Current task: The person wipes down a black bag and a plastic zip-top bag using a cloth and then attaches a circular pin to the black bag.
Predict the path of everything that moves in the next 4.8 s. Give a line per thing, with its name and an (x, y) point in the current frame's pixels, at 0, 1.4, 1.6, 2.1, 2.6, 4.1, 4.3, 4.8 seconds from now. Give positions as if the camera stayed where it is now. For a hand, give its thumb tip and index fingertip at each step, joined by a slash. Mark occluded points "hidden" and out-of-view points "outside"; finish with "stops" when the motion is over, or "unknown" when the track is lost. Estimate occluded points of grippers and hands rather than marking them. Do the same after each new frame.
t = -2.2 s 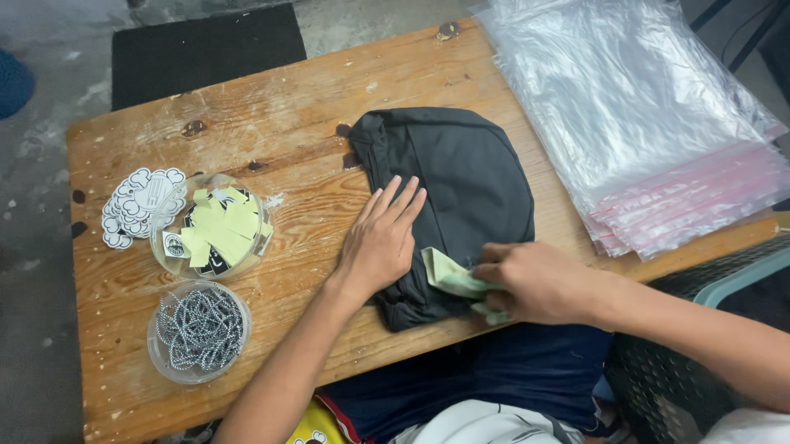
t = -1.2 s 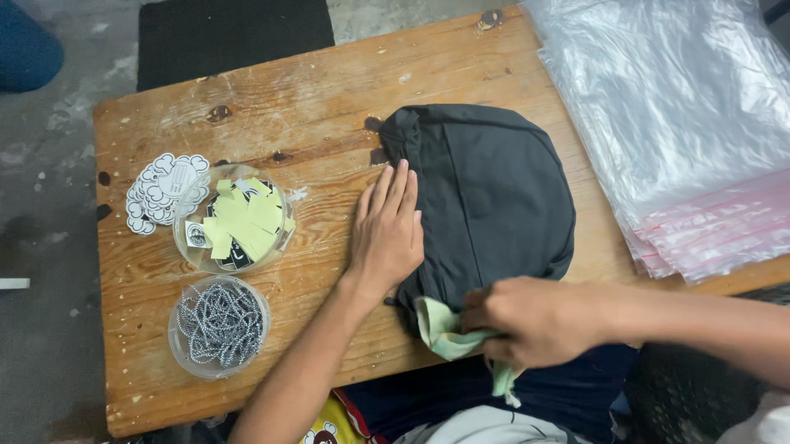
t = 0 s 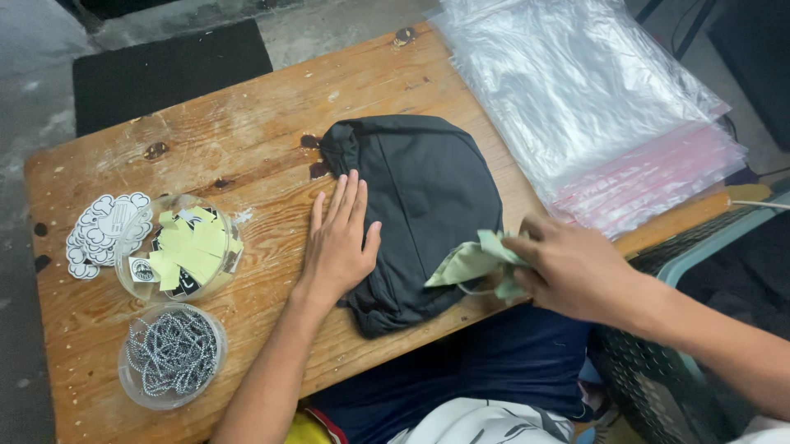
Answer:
green cloth: (481, 263) (484, 195) (438, 183) (519, 218) (592, 159) (495, 255) (542, 319) (411, 218)
left hand: (379, 224)/(365, 183) (376, 225)/(373, 186) (377, 225)/(373, 186) (414, 218)/(408, 200) (494, 199)/(478, 212) (477, 194)/(464, 216) (491, 203)/(490, 200) (327, 191)/(340, 189)
right hand: (519, 278)/(516, 256) (518, 207)/(524, 196) (470, 200)/(459, 170) (551, 209)/(528, 204) (576, 132)/(595, 132) (508, 280)/(490, 256) (545, 307)/(517, 300) (419, 220)/(417, 191)

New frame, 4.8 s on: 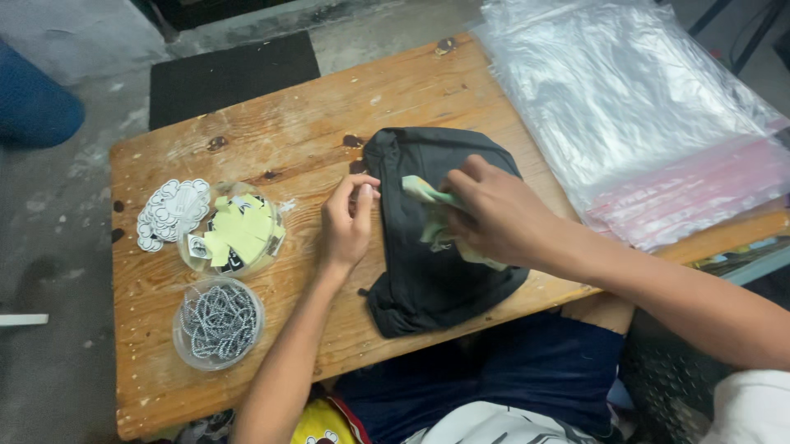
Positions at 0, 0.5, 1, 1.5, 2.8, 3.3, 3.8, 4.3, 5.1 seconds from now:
black zippered bag: (438, 234) (452, 228) (428, 206) (435, 224) (439, 217) stops
green cloth: (442, 216) (438, 252) (487, 193) (612, 136) hidden hidden hidden hidden (639, 99)
skull and crossbones tag: (180, 207) (180, 207) (180, 207) (180, 207) (180, 207) (180, 207) (180, 201) (174, 189) (383, 173)
short silver ball chain: hidden hidden hidden hidden (206, 278) (78, 182) hidden hidden (496, 157)
left hand: (365, 187)/(377, 185) (328, 189)/(345, 186) (370, 224)/(372, 190) (449, 250)/(453, 218) (88, 306)/(120, 284) (95, 250)/(133, 248) (142, 216)/(161, 212) (61, 217)/(82, 207) (399, 179)/(394, 184)
right hand: (450, 218)/(449, 191) (384, 222)/(414, 210) (450, 166)/(470, 184) (606, 91)/(624, 103) (197, 285)/(197, 280) (103, 171)/(97, 164) (193, 200)/(212, 179) (195, 160)/(199, 165) (471, 167)/(454, 168)

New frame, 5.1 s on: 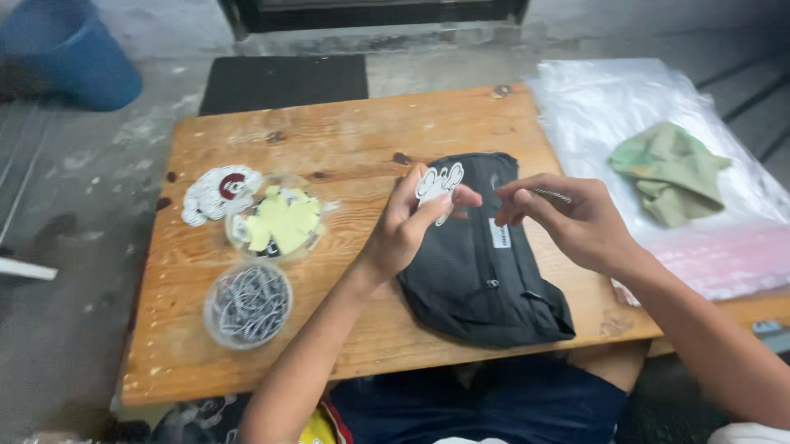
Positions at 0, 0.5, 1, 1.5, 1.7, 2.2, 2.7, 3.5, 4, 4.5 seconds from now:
skull and crossbones tag: (438, 189) (488, 248) (494, 253) (499, 255) (499, 255) (498, 263) (499, 283) (513, 290) (505, 281) (506, 281)
short silver ball chain: (541, 192) (511, 244) (505, 251) (507, 253) (505, 249) (503, 252) (525, 279) (534, 280) (542, 273) (541, 273)
left hand: (451, 196)/(442, 201) (495, 255)/(478, 255) (509, 260)/(484, 262) (511, 264)/(487, 265) (510, 262)/(486, 265) (495, 265)/(492, 259) (496, 287)/(498, 267) (529, 275)/(544, 262) (550, 287)/(550, 280) (540, 271)/(544, 272)
right hand: (515, 197)/(498, 196) (523, 241)/(512, 255) (512, 252)/(497, 259) (511, 255)/(495, 258) (517, 251)/(501, 240) (515, 258)/(500, 250) (548, 269)/(541, 274) (544, 285)/(534, 273) (553, 279)/(547, 265) (542, 308)/(544, 293)

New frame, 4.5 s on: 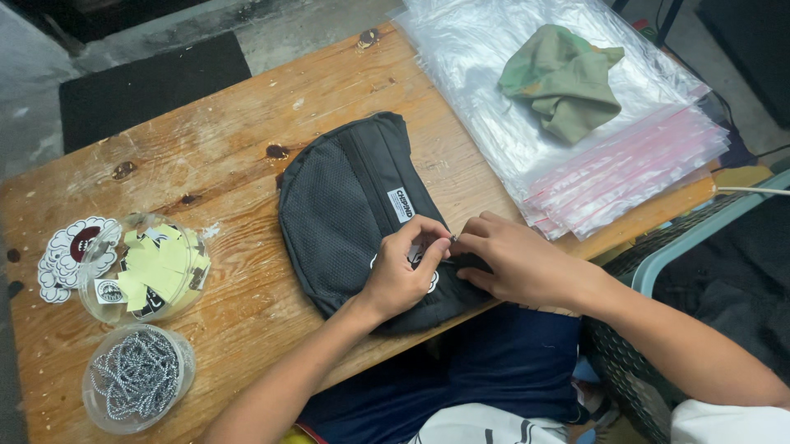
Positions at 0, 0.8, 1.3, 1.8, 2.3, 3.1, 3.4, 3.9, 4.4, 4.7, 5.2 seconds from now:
short silver ball chain: (452, 239) (454, 248) (451, 253) (459, 248) (451, 246) (453, 247) (455, 247) (453, 248) (450, 247) (456, 244) (449, 261)
left hand: (446, 240)/(450, 240) (452, 247)/(457, 248) (451, 252)/(456, 252) (455, 254)/(464, 254) (452, 253)/(460, 253) (453, 256)/(457, 256) (453, 259)/(456, 257) (454, 260)/(457, 256) (458, 256)/(458, 254) (455, 252)/(455, 250) (430, 252)/(451, 239)
right hand: (464, 275)/(463, 257) (469, 231)/(459, 206) (467, 239)/(456, 225) (465, 239)/(455, 226) (464, 244)/(454, 230) (465, 244)/(452, 228) (466, 242)/(454, 227) (462, 246)/(452, 232) (451, 250)/(446, 239) (469, 268)/(468, 255) (469, 268)/(475, 269)

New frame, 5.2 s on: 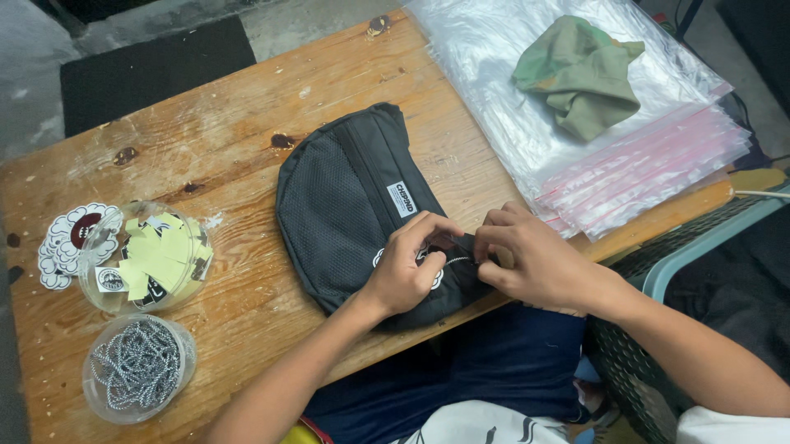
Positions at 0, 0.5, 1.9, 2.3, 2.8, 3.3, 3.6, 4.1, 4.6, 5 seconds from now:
left hand: (439, 250)/(461, 236) (451, 241)/(456, 231) (453, 249)/(443, 237) (452, 251)/(442, 240) (449, 254)/(448, 237) (454, 256)/(446, 241) (448, 246)/(456, 240) (453, 249)/(460, 247) (446, 239)/(443, 254) (452, 244)/(447, 254)
right hand: (478, 266)/(484, 268) (481, 270)/(479, 275) (465, 247)/(458, 241) (459, 251)/(450, 246) (457, 253)/(450, 254) (458, 253)/(463, 249) (462, 251)/(468, 248) (455, 255)/(473, 252) (464, 250)/(474, 252) (461, 259)/(469, 262)

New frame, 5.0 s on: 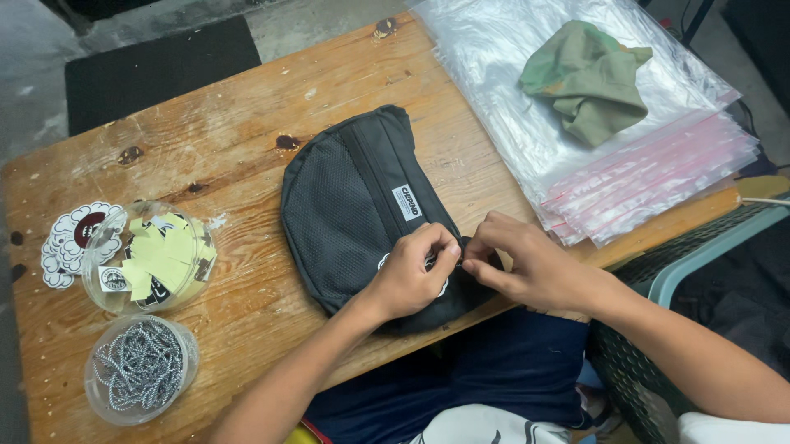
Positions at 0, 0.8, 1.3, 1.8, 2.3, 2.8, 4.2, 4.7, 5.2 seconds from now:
black zippered bag: (372, 217) (372, 217) (372, 217) (372, 217) (372, 217) (372, 217) (372, 217) (376, 225) (447, 268)
skull and crossbones tag: (420, 265) (426, 266) (430, 276) (432, 275) (433, 275) (435, 274) hidden (415, 268) (380, 304)
short silver ball chain: (462, 260) (464, 255) (461, 258) (463, 259) (463, 260) (463, 259) (468, 266) (457, 272) (365, 340)
left hand: (457, 248)/(452, 258) (460, 253)/(460, 259) (457, 249)/(459, 255) (458, 253)/(460, 257) (461, 253)/(461, 257) (457, 247)/(457, 259) (460, 270)/(463, 260) (441, 357)/(432, 301) (322, 328)/(312, 323)
right hand: (466, 264)/(474, 267) (470, 246)/(471, 263) (464, 254)/(471, 257) (466, 256)/(474, 261) (467, 256)/(465, 259) (466, 256)/(474, 253) (466, 224)/(473, 218) (359, 147)/(339, 113) (537, 202)/(550, 166)

